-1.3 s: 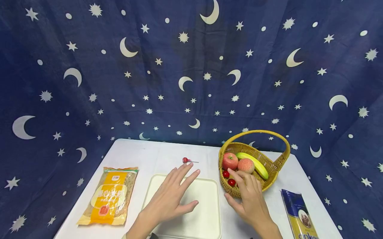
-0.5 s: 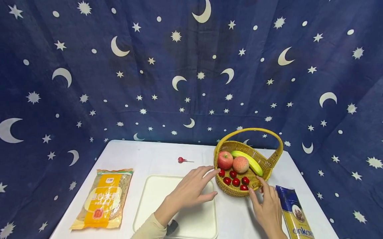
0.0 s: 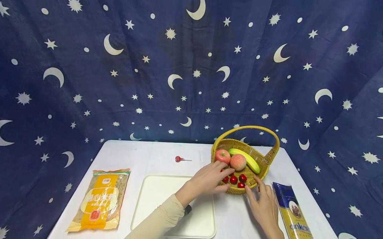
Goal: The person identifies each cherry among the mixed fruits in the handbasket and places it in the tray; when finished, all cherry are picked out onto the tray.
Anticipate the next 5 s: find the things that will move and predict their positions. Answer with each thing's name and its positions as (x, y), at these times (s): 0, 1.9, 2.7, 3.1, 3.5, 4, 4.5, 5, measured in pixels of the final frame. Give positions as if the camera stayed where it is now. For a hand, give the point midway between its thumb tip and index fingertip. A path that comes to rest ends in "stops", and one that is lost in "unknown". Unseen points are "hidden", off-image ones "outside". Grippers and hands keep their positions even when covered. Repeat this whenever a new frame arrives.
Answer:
dark red cherry: (226, 180) hidden (223, 174) (204, 178) (190, 180) (162, 184) (156, 188) (156, 191)
left hand: (233, 179) (227, 177) (227, 178) (210, 182) (195, 181) (166, 185) (159, 191) (159, 192)

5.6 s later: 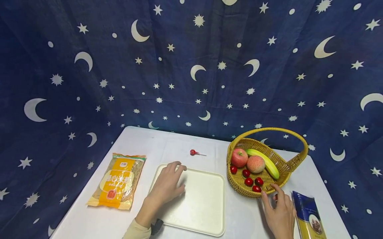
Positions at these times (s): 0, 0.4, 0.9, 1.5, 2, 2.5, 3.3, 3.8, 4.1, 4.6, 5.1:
dark red cherry: (233, 170) (233, 170) hidden hidden hidden hidden hidden (247, 169) (224, 168) (200, 165) (187, 175)
left hand: (185, 178) (209, 179) (243, 182) (247, 176) (242, 176) (243, 178) (258, 175) (253, 170) (231, 169) (205, 166) (191, 176)

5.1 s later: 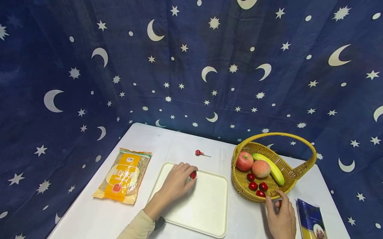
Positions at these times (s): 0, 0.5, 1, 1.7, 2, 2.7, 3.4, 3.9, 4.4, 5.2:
left hand: (197, 176) (195, 184) (196, 184) (207, 178) (216, 176) (247, 178) (262, 182) (257, 182) stops

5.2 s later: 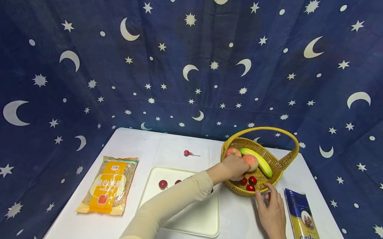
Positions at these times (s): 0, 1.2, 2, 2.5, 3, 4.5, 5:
dark red cherry: hidden (220, 170) (197, 179) (198, 191) (201, 193) hidden hidden
left hand: (244, 176) (224, 171) (201, 181) (199, 193) (201, 196) (248, 186) (253, 185)

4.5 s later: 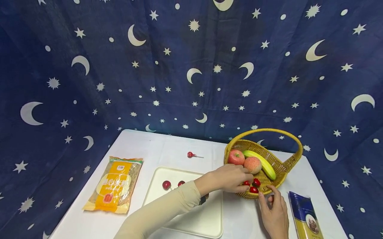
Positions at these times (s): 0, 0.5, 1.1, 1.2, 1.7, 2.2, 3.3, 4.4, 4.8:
dark red cherry: (247, 184) hidden hidden hidden hidden (246, 175) (219, 170) (159, 187) (158, 197)
left hand: (251, 187) (256, 187) (251, 186) (250, 186) (245, 184) (248, 181) (224, 173) (164, 189) (163, 200)

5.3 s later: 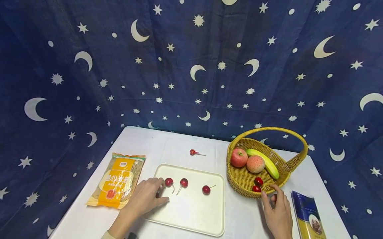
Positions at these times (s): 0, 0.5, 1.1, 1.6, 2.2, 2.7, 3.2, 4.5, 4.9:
dark red cherry: (259, 181) (259, 181) (259, 181) (259, 181) (259, 181) hidden hidden (258, 171) (258, 177)
left hand: (167, 195) (179, 183) (224, 178) (253, 181) (263, 184) (261, 186) (256, 186) (263, 174) (262, 180)

